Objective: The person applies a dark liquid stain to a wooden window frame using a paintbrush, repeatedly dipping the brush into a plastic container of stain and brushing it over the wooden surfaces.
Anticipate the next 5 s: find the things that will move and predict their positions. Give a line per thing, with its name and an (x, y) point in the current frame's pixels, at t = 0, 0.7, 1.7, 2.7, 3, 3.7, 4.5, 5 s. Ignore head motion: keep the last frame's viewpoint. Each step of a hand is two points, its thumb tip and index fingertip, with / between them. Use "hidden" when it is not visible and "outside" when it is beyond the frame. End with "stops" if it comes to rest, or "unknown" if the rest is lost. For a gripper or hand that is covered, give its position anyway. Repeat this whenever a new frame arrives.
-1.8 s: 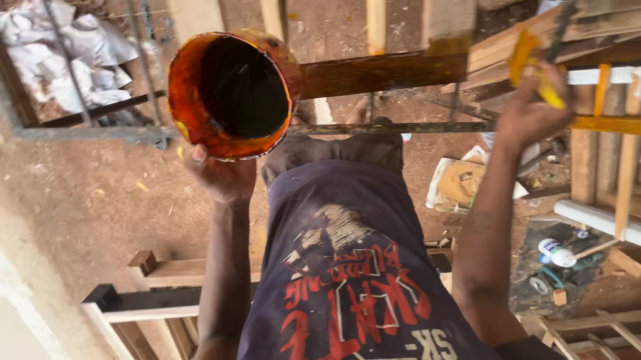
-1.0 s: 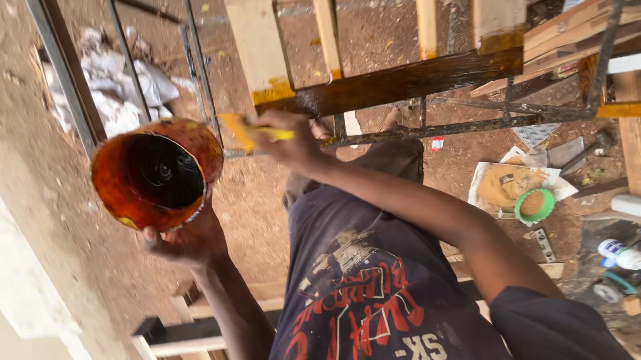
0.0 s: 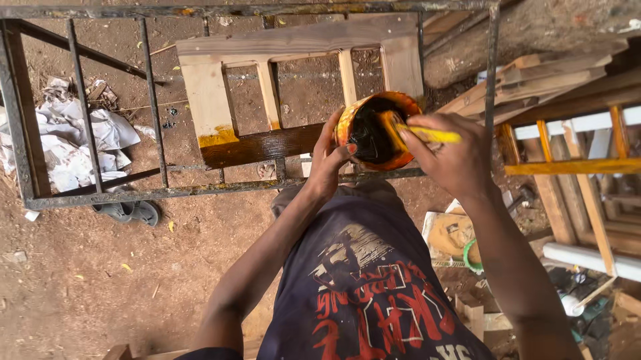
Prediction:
orange plastic stain container: (379, 131) (369, 141) (328, 129) (233, 174) (230, 176) (223, 173) (232, 159) (229, 173)
yellow-handled paintbrush: (409, 132) (465, 135) (423, 129) (368, 121) hidden hidden (367, 131) (350, 128)
left hand: (353, 147)/(342, 112) (345, 148)/(344, 116) (296, 149)/(303, 127) (211, 215)/(216, 181) (208, 218)/(215, 184) (205, 212)/(212, 177) (214, 200)/(223, 167) (205, 214)/(214, 175)
right hand: (406, 133)/(413, 120) (479, 128)/(480, 125) (451, 121)/(440, 118) (363, 127)/(364, 119) unknown

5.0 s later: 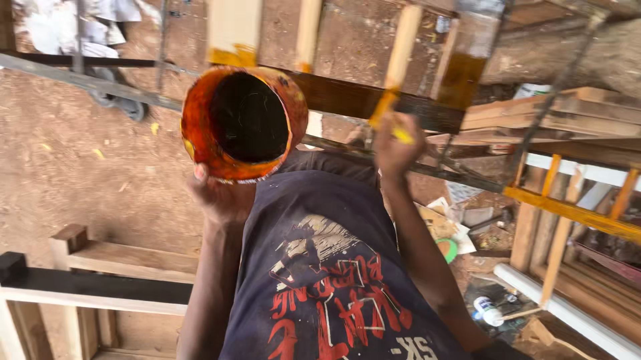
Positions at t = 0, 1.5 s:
orange plastic stain container: (244, 124) (301, 108)
yellow-handled paintbrush: (391, 119) (349, 102)
left hand: (201, 166)/(223, 115) (264, 139)/(258, 82)
right hand: (388, 116)/(393, 119) (333, 99)/(348, 96)

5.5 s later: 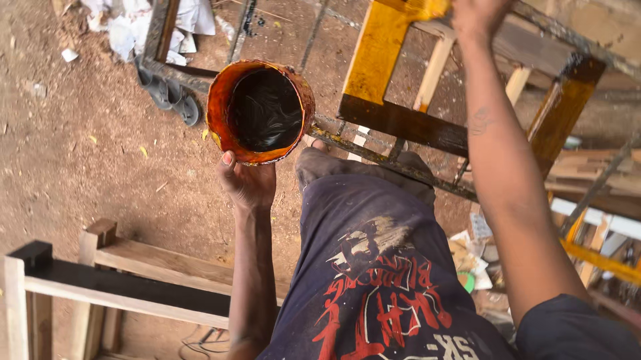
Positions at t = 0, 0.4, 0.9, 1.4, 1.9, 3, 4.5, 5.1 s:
orange plastic stain container: (260, 112) (290, 110) (310, 104) (345, 117) (364, 102) (333, 108) (357, 114) (383, 120)
yellow-handled paintbrush: (433, 7) (473, 10) (560, 42) (513, 41) (494, 28) outside (501, 106) (530, 73)
left hand: (227, 155)/(237, 113) (254, 145)/(269, 109) (273, 139)/(286, 102) (311, 146)/(320, 109) (327, 130)/(338, 93) (298, 144)/(306, 99) (322, 147)/(335, 113) (348, 148)/(357, 109)
right hand: (477, 0)/outside (460, 5)/(471, 8) (571, 26)/(597, 27) (531, 28)/(534, 40) (510, 21)/(508, 30) outside (506, 109)/(508, 110) (516, 69)/(527, 67)

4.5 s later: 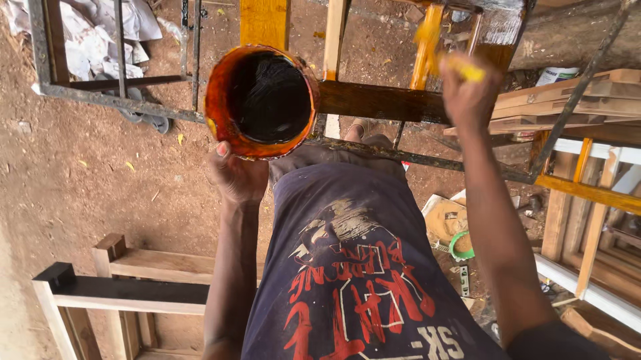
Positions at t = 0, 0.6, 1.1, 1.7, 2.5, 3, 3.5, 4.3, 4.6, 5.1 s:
orange plastic stain container: (262, 102) (286, 104) (287, 106) (295, 112) (298, 115) (296, 112) (298, 109) (257, 96) (274, 95) (298, 95)
yellow-handled paintbrush: (445, 58) (466, 14) (428, 39) (446, 67) (445, 55) (448, 79) (434, 82) (412, 86) (413, 69) (414, 40)
left hand: (225, 144)/(243, 106) (246, 141)/(262, 97) (249, 146)/(257, 94) (257, 154)/(250, 92) (259, 156)/(253, 94) (255, 155)/(251, 93) (257, 152)/(254, 94) (214, 137)/(227, 94) (233, 136)/(245, 91) (253, 128)/(266, 90)
right hand: (450, 60)/(453, 60) (450, 13)/(462, 8) (427, 38)/(437, 33) (441, 63)/(460, 64) (439, 51)/(469, 54) (444, 73)/(459, 77) unknown

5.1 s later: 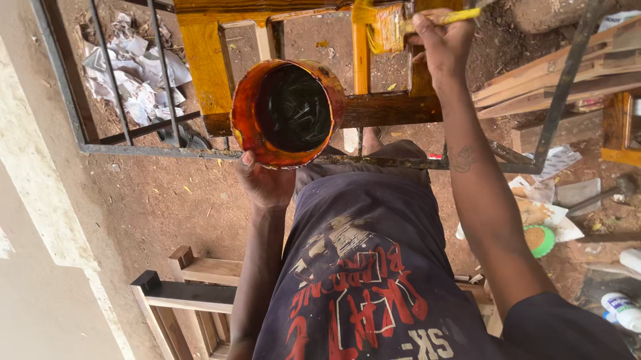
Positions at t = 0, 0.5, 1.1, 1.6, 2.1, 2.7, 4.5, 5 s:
orange plastic stain container: (287, 113) (271, 106) (276, 107) (274, 118) (265, 119) (266, 124) (256, 137) (260, 133)
yellow-handled paintbrush: (408, 26) (412, 84) (415, 45) (410, 65) (428, 38) (448, 7) hidden (407, 66)
left hand: (248, 153)/(259, 113) (233, 152)/(245, 106) (239, 154)/(253, 112) (240, 164)/(251, 123) (240, 168)/(250, 125) (236, 172)/(242, 122) (229, 185)/(235, 133) (232, 181)/(237, 131)
right hand: (435, 6)/(436, 8) (418, 68)/(419, 68) (422, 41)/(426, 37) (408, 58)/(410, 49) (427, 10)/(435, 20) (449, 10)/(458, 3) unknown

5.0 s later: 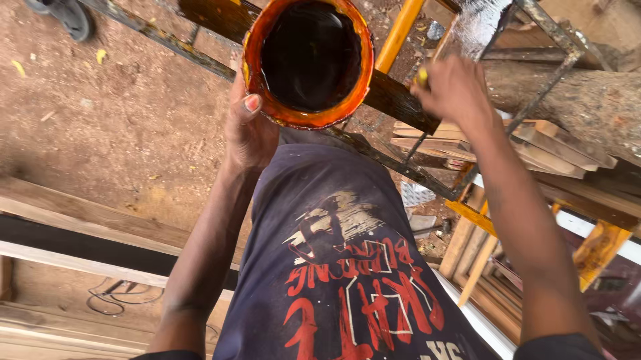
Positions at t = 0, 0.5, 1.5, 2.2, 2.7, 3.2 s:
orange plastic stain container: (309, 61) (309, 50) (284, 28) (234, 24) (225, 17) (248, 7)
yellow-handled paintbrush: (423, 78) (560, 40) (476, 123) (470, 69) (390, 4) (380, 50)
left hand: (256, 100)/(264, 41) (258, 91)/(277, 39) (224, 68)/(241, 12) (179, 62)/(201, 14) (170, 59)/(192, 11) (193, 48)/(211, 2)
right hand: (420, 84)/(431, 82) (526, 60)/(551, 42) (483, 128)/(492, 121) (475, 65)/(476, 57) outside (387, 49)/(390, 37)

